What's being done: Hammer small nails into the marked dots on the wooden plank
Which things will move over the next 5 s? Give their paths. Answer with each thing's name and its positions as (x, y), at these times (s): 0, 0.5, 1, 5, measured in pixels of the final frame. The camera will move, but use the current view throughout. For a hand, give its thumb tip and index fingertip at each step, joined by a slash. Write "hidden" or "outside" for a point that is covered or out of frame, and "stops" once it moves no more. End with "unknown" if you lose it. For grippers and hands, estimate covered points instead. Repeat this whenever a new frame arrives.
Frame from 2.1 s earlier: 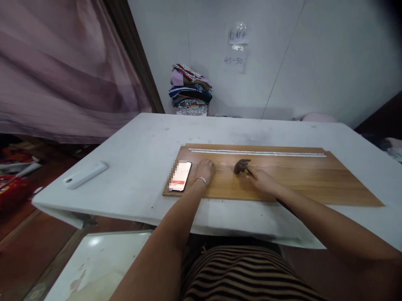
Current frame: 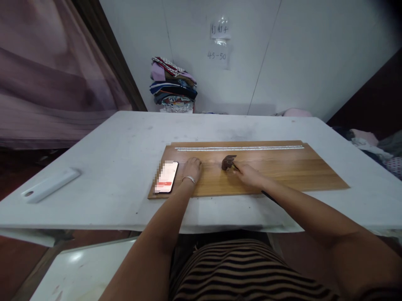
claw hammer with black grip: (236, 167) (236, 166) (235, 167) (215, 165)
left hand: (199, 164)/(201, 167) (200, 163)/(202, 166) (229, 146)/(229, 153) (218, 168)/(220, 167)
right hand: (232, 172)/(227, 168) (233, 170)/(227, 164) (225, 150)/(227, 149) (275, 162)/(273, 163)

